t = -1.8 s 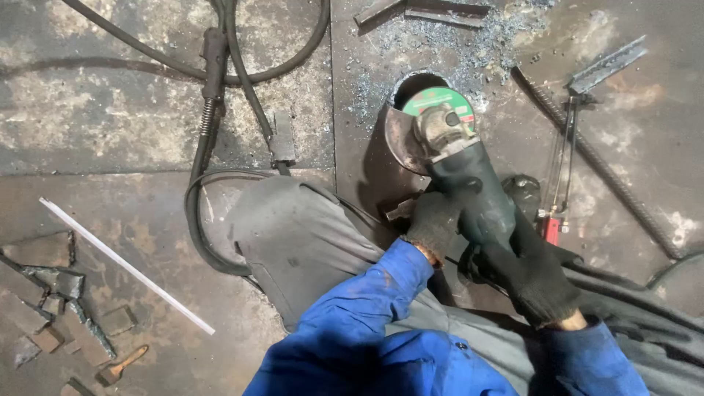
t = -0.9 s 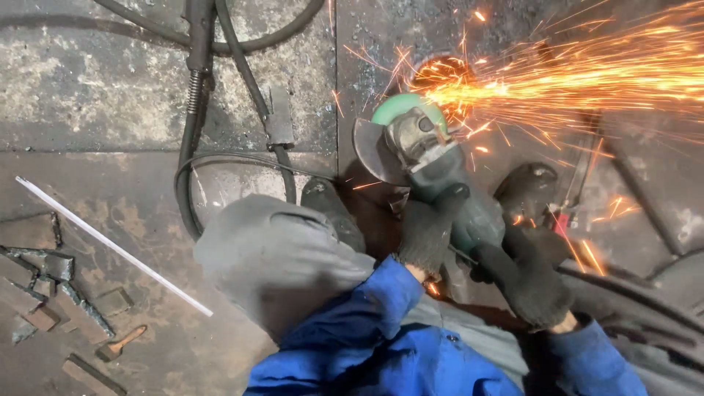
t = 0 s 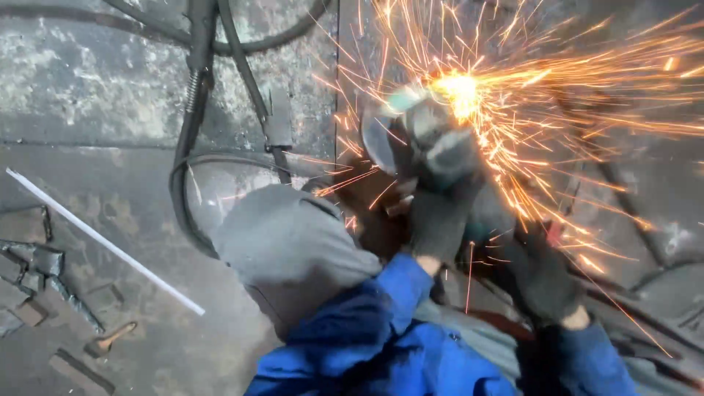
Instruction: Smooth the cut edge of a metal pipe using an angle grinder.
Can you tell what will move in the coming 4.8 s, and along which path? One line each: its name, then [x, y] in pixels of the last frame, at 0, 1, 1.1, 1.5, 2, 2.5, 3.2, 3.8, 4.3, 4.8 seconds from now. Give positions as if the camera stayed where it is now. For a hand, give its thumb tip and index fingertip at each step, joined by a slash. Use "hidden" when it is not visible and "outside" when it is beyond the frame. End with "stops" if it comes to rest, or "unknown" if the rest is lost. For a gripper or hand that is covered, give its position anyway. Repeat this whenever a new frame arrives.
angle grinder with green disc: [453, 160] [457, 150] [451, 157] [439, 167] [509, 152] [511, 157] [513, 158] [504, 159] [508, 162] [511, 161]
left hand: [470, 193]/[455, 184] [483, 168]/[461, 156] [485, 178]/[462, 161] [472, 190]/[462, 175] [524, 195]/[518, 192] [518, 201]/[518, 195] [518, 205]/[516, 202] stops
right hand: [509, 244]/[507, 243] [506, 237]/[499, 213] [507, 242]/[498, 232] [494, 250]/[494, 210] [555, 239]/[541, 251] [571, 236]/[572, 204] [579, 233]/[577, 201] [571, 235]/[576, 193] [576, 233]/[574, 200] [579, 237]/[573, 206]

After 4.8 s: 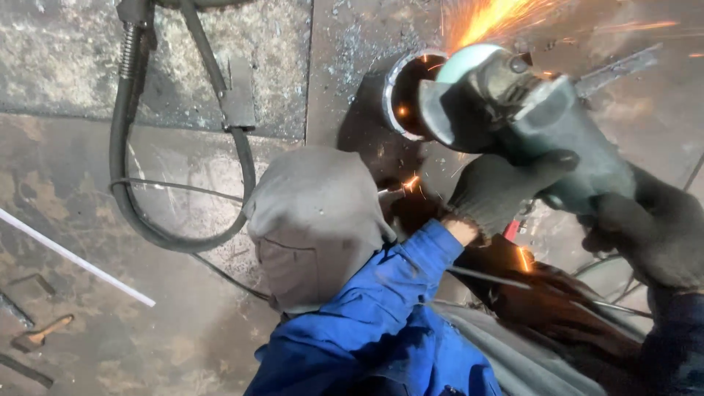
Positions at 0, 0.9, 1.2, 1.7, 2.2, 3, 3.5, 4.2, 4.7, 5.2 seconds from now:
angle grinder with green disc: [539, 121] [515, 108] [527, 109] [505, 121] [485, 139] [477, 135] [458, 160] [468, 133] [462, 141] [462, 123]
left hand: [567, 167]/[535, 173] [541, 154]/[522, 158] [549, 154]/[528, 164] [529, 162]/[512, 167] [522, 169]/[514, 171] [507, 182]/[486, 173] [502, 186]/[477, 172] [487, 177]/[479, 163] [487, 183]/[475, 173] [483, 169]/[481, 160]
right hand: [607, 207]/[595, 175] [594, 185]/[590, 144] [607, 189]/[591, 160] [572, 201]/[560, 190] [551, 216]/[543, 217] [545, 214]/[533, 208] [539, 226]/[537, 178] [537, 202]/[534, 175] [537, 210]/[529, 169] [532, 199]/[526, 179]

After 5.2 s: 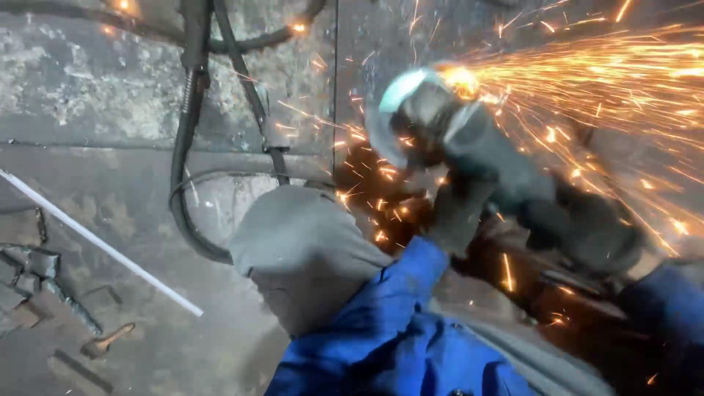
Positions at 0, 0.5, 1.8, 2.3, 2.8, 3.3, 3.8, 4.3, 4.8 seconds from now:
angle grinder with green disc: [470, 142] [475, 152] [476, 159] [484, 145] [488, 144] [489, 142] [488, 159] [505, 165] [502, 170]
left hand: [490, 185]/[489, 175] [501, 181]/[489, 180] [500, 199]/[498, 191] [505, 190]/[504, 181] [505, 187]/[506, 179] [503, 188]/[507, 179] [509, 204]/[511, 199] [524, 209]/[524, 200] [516, 214]/[511, 183]
right hand: [537, 213]/[533, 192] [540, 214]/[529, 205] [549, 215]/[541, 214] [548, 213]/[537, 188] [547, 211]/[536, 205] [545, 208]/[533, 211] [552, 224]/[538, 207] [570, 236]/[570, 196] [563, 241]/[562, 205]

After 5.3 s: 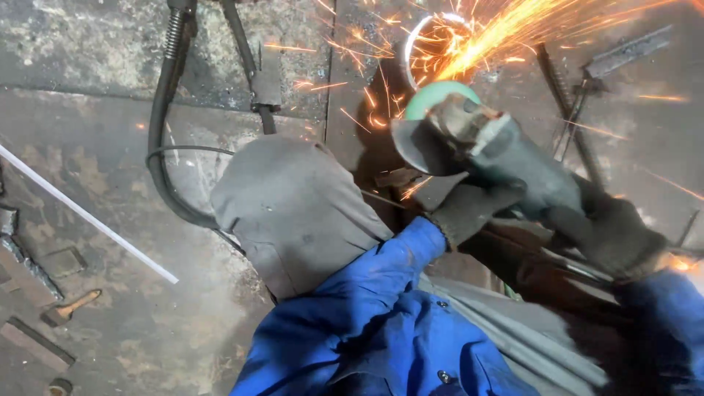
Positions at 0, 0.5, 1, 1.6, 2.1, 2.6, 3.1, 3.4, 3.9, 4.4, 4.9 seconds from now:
angle grinder with green disc: [497, 153] [513, 160] [526, 145] [525, 157] [526, 157] [530, 150] [528, 148] [523, 116] [514, 108] [535, 151] [518, 152]
left hand: [518, 193]/[518, 187] [530, 201]/[527, 192] [544, 193]/[538, 185] [546, 206]/[534, 202] [543, 206]/[535, 195] [547, 202]/[535, 201] [548, 198]/[534, 199] [542, 168]/[531, 169] [535, 157]/[521, 170] [554, 200]/[546, 193] [541, 202]/[534, 195]
right hand: [557, 221]/[559, 192] [565, 224]/[562, 221] [575, 222]/[563, 206] [580, 233]/[610, 158] [579, 227]/[567, 233] [577, 223]/[565, 229] [580, 227]/[609, 152] [578, 188]/[570, 203] [573, 174]/[560, 164] [585, 221]/[577, 196] [573, 219]/[571, 198]

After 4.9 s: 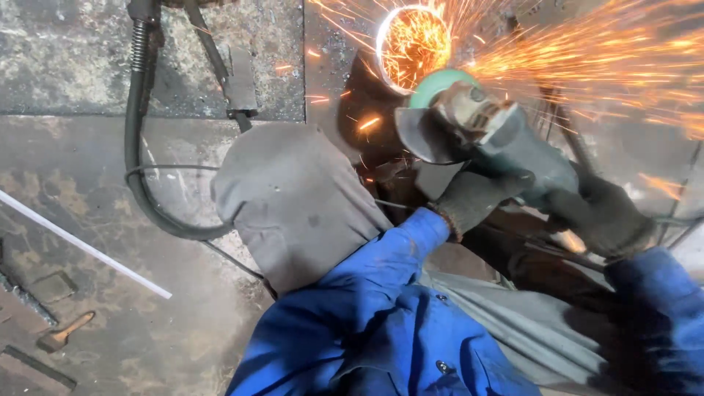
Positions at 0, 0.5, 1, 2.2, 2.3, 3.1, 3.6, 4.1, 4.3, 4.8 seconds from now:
angle grinder with green disc: [502, 139] [497, 145] [501, 147] [506, 138] [511, 130] [491, 149] [479, 139] [501, 136] [485, 150] [490, 146]
left hand: [526, 184]/[520, 179] [522, 189]/[511, 178] [530, 191]/[518, 185] [531, 188]/[522, 185] [533, 179]/[520, 179] [518, 196]/[508, 184] [508, 187]/[504, 177] [522, 181]/[516, 168] [513, 195]/[511, 194] [517, 194]/[505, 179]
right hand: [559, 200]/[556, 181] [553, 209]/[560, 164] [555, 210]/[546, 210] [563, 204]/[580, 140] [566, 198]/[590, 130] [553, 214]/[553, 172] [543, 198]/[543, 154] [550, 202]/[554, 171] [549, 208]/[542, 177] [546, 204]/[543, 177]

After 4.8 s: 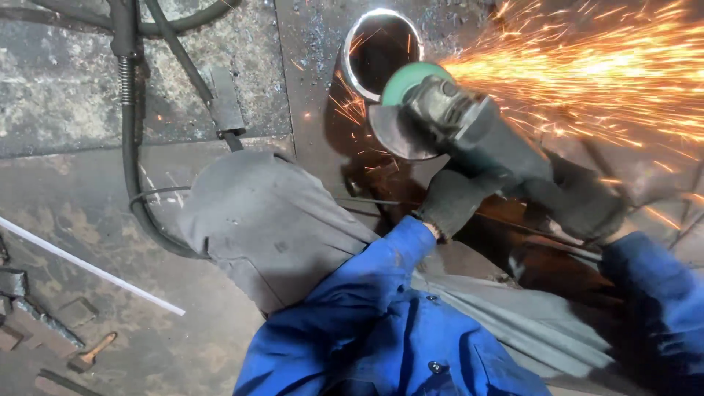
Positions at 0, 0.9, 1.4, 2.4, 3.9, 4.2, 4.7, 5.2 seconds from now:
angle grinder with green disc: [474, 133] [478, 122] [478, 126] [503, 120] [444, 107] [444, 105] [442, 109] [460, 104]
left hand: [502, 182]/[491, 167] [509, 173]/[497, 159] [514, 182]/[495, 163] [522, 171]/[515, 164] [465, 129]/[470, 134] [465, 127]/[469, 132] [466, 138]/[467, 133] [489, 76]/[464, 91]
right hand: [535, 189]/[532, 161] [540, 178]/[535, 150] [537, 184]/[534, 136] [538, 188]/[549, 161] [498, 177]/[522, 113] [490, 172]/[524, 118] [494, 176]/[519, 118] [507, 162]/[543, 107]

